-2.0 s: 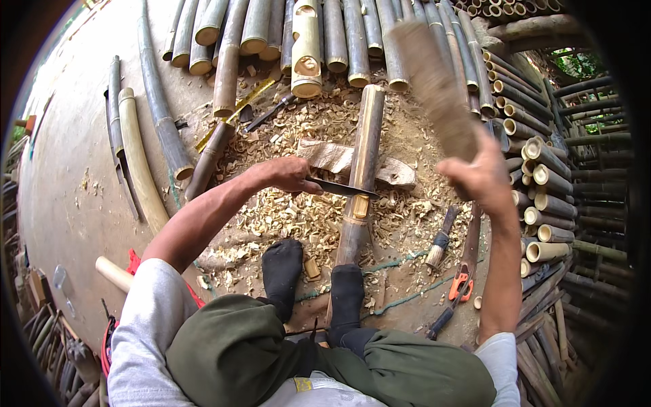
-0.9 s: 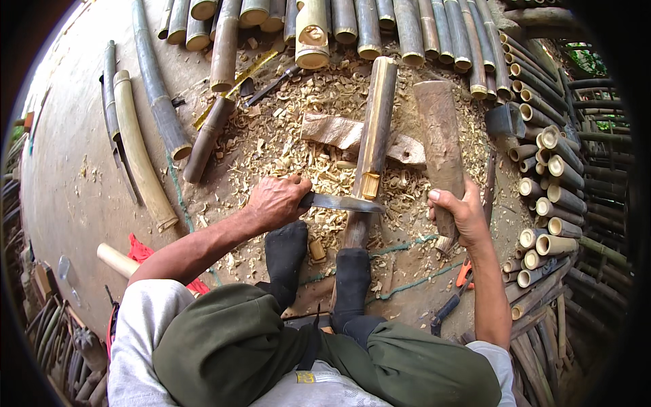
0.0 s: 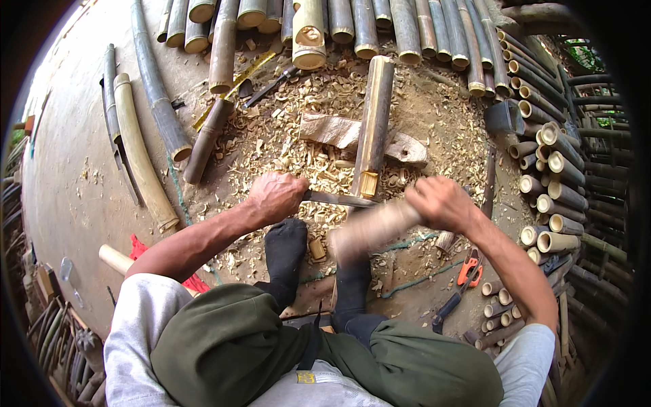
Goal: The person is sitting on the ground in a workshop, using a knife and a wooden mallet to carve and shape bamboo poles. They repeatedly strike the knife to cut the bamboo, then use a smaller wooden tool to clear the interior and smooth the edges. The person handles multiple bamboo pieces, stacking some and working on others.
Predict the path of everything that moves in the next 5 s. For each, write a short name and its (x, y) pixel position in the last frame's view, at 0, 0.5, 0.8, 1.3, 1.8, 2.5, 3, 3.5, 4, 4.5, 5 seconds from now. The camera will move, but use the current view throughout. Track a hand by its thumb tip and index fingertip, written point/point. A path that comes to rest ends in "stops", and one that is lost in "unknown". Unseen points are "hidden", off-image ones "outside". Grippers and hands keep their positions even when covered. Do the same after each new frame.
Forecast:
large knife with black wrapped handle: (319, 196) (319, 197) (320, 196) (322, 192) (324, 191) (321, 122) (330, 162) (329, 161) (327, 161) (326, 165) (324, 167)
wooden club mallet: (376, 228) (344, 292) (341, 296) (362, 217) (370, 240) (423, 135) (444, 150) (394, 158) (405, 117) (432, 77) (422, 94)
left hand: (297, 191)/(292, 192) (296, 190)/(290, 191) (295, 189)/(290, 188) (297, 185)/(292, 185) (296, 188)/(292, 186) (318, 147)/(314, 147) (324, 168)/(300, 163) (324, 169)/(299, 164) (321, 170)/(297, 164) (321, 174)/(294, 164) (320, 177)/(290, 167)
right hand: (410, 205)/(416, 199) (392, 243)/(390, 239) (390, 240)/(383, 238) (410, 216)/(404, 205) (397, 206)/(403, 201) (430, 193)/(444, 162) (430, 198)/(442, 168) (410, 199)/(422, 170) (420, 175)/(426, 140) (438, 146)/(452, 93) (414, 157)/(426, 122)

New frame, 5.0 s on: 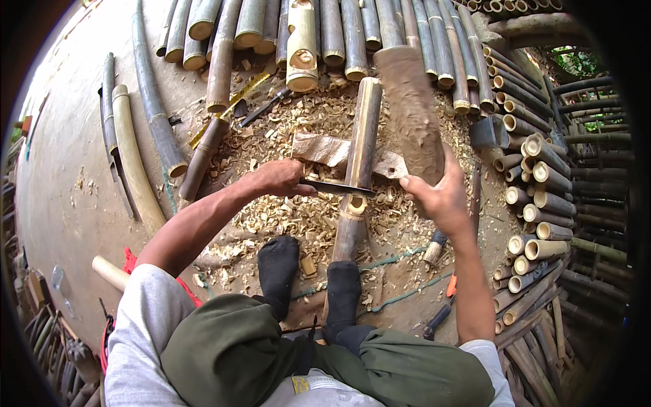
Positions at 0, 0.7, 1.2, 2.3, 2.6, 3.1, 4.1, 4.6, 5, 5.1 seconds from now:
large knife with black wrapped handle: (318, 185) (308, 208) (308, 207) (315, 211) (319, 209) (317, 205) (309, 182) (303, 207) (300, 199) (297, 196)
wooden club mallet: (413, 117) (395, 169) (339, 267) (343, 264) (358, 272) (350, 245) (365, 193) (368, 174) (339, 237) (351, 213)
left hand: (315, 195)/(286, 185) (293, 212)/(286, 202) (286, 199)/(281, 199) (291, 205)/(289, 208) (292, 204)/(289, 206) (294, 200)/(290, 200) (304, 189)/(279, 181) (294, 208)/(279, 196) (282, 194)/(276, 192) (284, 194)/(278, 192)
right hand: (404, 177)/(416, 144) (393, 214)/(404, 182) (378, 242)/(376, 233) (390, 256)/(385, 238) (394, 235)/(389, 224) (394, 232)/(388, 221) (379, 230)/(392, 198) (379, 218)/(389, 185) (377, 222)/(369, 202) (385, 217)/(380, 189)

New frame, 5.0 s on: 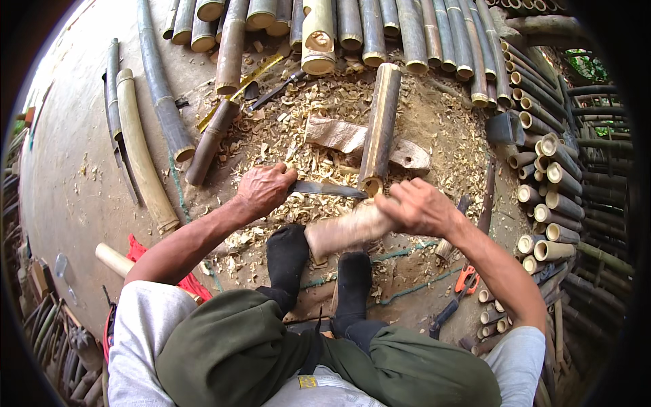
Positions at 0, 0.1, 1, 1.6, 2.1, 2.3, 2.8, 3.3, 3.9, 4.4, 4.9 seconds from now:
large knife with black wrapped handle: (309, 187) (306, 184) (335, 174) (331, 204) (265, 175) stops
wooden club mallet: (353, 229) (364, 204) (447, 203) (441, 208) (429, 237) (402, 263) (411, 255) stops
curved carving knife with wrapped wooden handle: (455, 224) (455, 224) (455, 224) (455, 224) (455, 224) (455, 224) (455, 224) (455, 224) (550, 205) (543, 139) (497, 224)
left hand: (290, 182)/(284, 179) (293, 181)/(286, 180) (332, 182)/(303, 175) (317, 212)/(309, 193) (262, 197)/(261, 163) (293, 239)/(291, 229) (264, 272)/(269, 277) (212, 241)/(215, 239) (308, 262)/(323, 253) (266, 107)/(258, 102) (435, 277)/(451, 260)
right hand: (389, 213)/(381, 192) (397, 208)/(393, 179) (423, 235)/(441, 213) (424, 243)/(445, 220) (409, 257)/(428, 247) (386, 282)/(406, 277) (403, 287)/(415, 289) (445, 246)/(452, 250) (505, 220)/(494, 220) (529, 146)/(520, 150) (470, 205)/(456, 194)

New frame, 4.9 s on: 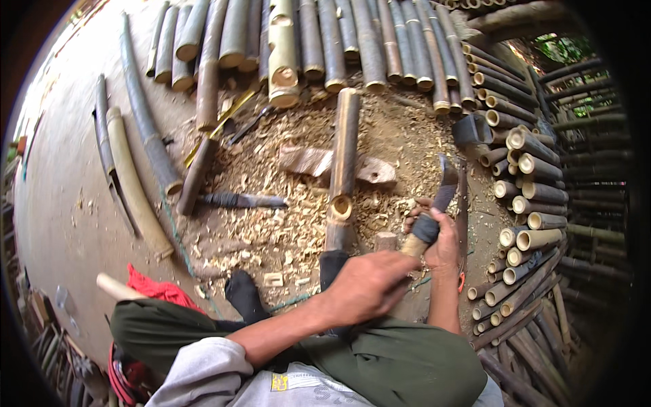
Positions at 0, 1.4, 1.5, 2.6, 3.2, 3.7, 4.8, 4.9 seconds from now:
curved carving knife with wrapped wooden handle: (428, 222) (402, 189) (397, 209) (313, 240) (346, 272) (307, 222) (317, 240) (313, 243)
left hand: (402, 278)/(415, 261) (393, 209)/(377, 161) (396, 220)/(386, 169) (282, 249)/(279, 236) (355, 297)/(334, 286) (291, 236)/(281, 225) (286, 249)/(284, 239) (288, 257)/(284, 247)
right hand: (437, 208)/(423, 200) (382, 203)/(381, 194) (386, 219)/(384, 207) (335, 226)/(317, 230) (346, 233)/(343, 246) (335, 208)/(321, 211) (338, 227)/(322, 231) (338, 228)/(324, 234)

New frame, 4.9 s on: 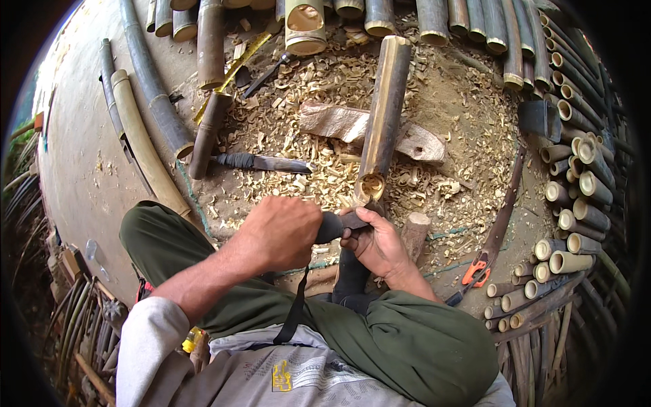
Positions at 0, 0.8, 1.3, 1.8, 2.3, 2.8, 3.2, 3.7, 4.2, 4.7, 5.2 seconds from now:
curved carving knife with wrapped wooden handle: (332, 226) (328, 207) (385, 235) (425, 183) (429, 225) (421, 155) (429, 211) (421, 210) (404, 246) (401, 248) (327, 236)
left hand: (301, 242)/(297, 230) (306, 220)/(299, 212) (369, 294)/(376, 283) (426, 201)/(456, 159) (426, 231)/(458, 208) (411, 180)/(393, 120) (435, 227)/(455, 163) (432, 223)/(438, 164) (396, 251)/(429, 219) (393, 251)/(432, 207) (304, 250)/(300, 236)
right hand: (365, 209)/(347, 214) (365, 188)/(348, 194) (377, 236)/(370, 232) (420, 186)/(422, 173) (429, 191)/(431, 194) (402, 158)/(403, 150) (428, 218)/(424, 197) (422, 225)/(418, 199) (397, 229)/(400, 208) (386, 221)/(395, 192) (364, 210)/(344, 216)

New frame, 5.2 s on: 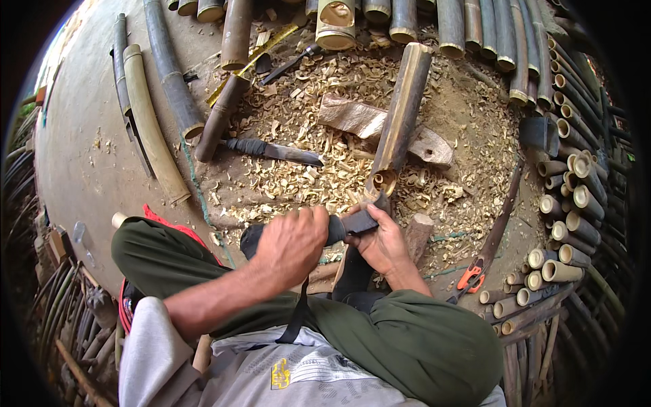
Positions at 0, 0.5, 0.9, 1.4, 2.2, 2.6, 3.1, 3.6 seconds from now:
curved carving knife with wrapped wooden handle: (337, 228) (351, 240) (349, 243) (380, 190) (435, 207) (431, 169) (426, 256) (440, 259)
left hand: (312, 241)/(310, 226) (340, 263)/(331, 242) (352, 269)/(338, 247) (339, 179)/(340, 179) (435, 213)/(477, 190) (425, 187)/(429, 130) (415, 246)/(448, 209) (326, 94)/(317, 72)
right hand: (374, 206)/(354, 210) (376, 208)/(362, 218) (369, 208)/(358, 220) (385, 180)/(368, 177) (429, 201)/(437, 187) (415, 169)/(416, 160) (407, 234)/(408, 225) (437, 235)/(438, 234)

